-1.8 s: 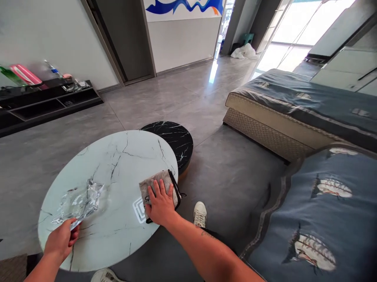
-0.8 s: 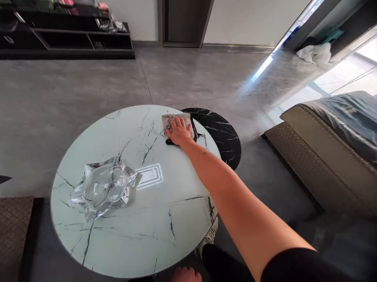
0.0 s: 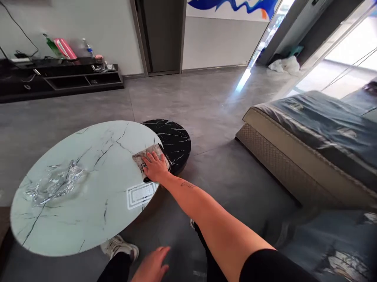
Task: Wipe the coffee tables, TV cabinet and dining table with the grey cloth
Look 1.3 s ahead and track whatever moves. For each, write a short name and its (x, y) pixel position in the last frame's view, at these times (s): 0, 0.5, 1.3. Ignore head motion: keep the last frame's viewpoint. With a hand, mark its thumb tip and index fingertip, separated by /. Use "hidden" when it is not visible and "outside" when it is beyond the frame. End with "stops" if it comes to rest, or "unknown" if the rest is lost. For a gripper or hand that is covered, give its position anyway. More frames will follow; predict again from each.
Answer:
grey cloth: (150, 161) (175, 142) (189, 139)
left hand: (162, 269)/(169, 250) (177, 227)/(174, 216) (187, 179)/(185, 175)
right hand: (144, 166)/(143, 156) (173, 149)/(171, 142) (188, 143)/(186, 138)

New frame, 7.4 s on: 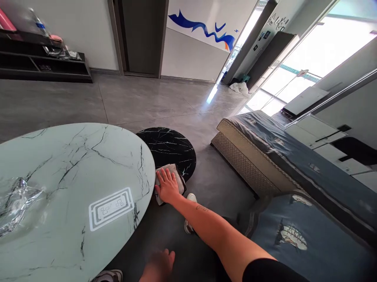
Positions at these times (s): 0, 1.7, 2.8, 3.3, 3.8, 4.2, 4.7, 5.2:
grey cloth: (169, 182) (173, 177) (146, 132) (163, 130) (181, 140) (186, 154) (168, 163) (175, 167)
right hand: (155, 186)/(158, 172) (169, 182)/(169, 172) (141, 138)/(141, 131) (158, 128)/(167, 127) (181, 136)/(189, 138) (185, 153)/(195, 153) (161, 166)/(168, 155) (167, 169)/(172, 159)

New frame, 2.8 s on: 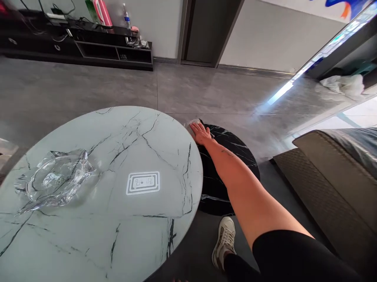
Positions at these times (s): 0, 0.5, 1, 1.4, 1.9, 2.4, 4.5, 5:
grey cloth: (196, 128) (216, 128) (239, 146) (245, 170) (218, 176) (227, 184) (214, 198) (224, 200)
right hand: (190, 133)/(190, 125) (212, 124)/(221, 126) (240, 142)/(250, 147) (245, 169)/(260, 172) (209, 176)/(219, 164) (215, 183)/(223, 171) (203, 215)/(203, 189) (211, 216)/(215, 191)

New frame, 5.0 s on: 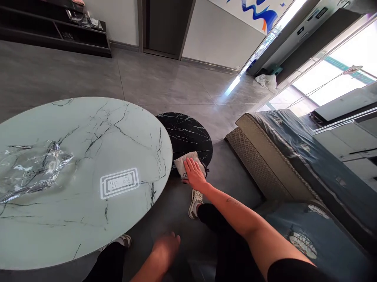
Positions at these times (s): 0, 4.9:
grey cloth: (190, 166) (191, 144)
right hand: (182, 179)/(183, 161) (184, 143)/(187, 136)

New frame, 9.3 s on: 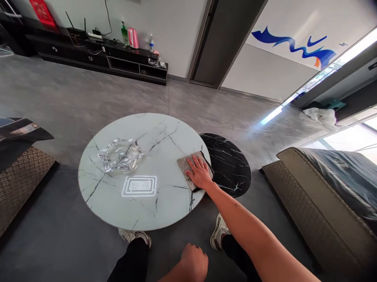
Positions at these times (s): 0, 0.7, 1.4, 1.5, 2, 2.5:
grey cloth: (193, 168) (162, 198) (182, 165) (188, 160) (187, 164) (173, 171)
left hand: (203, 278)/(202, 265) (201, 280)/(202, 267) outside/(200, 266) outside/(199, 265) outside/(199, 266) (198, 280)/(200, 265)
right hand: (187, 171)/(189, 160) (147, 217)/(144, 197) (175, 168)/(173, 161) (180, 163)/(180, 156) (178, 167)/(177, 161) (168, 176)/(164, 168)

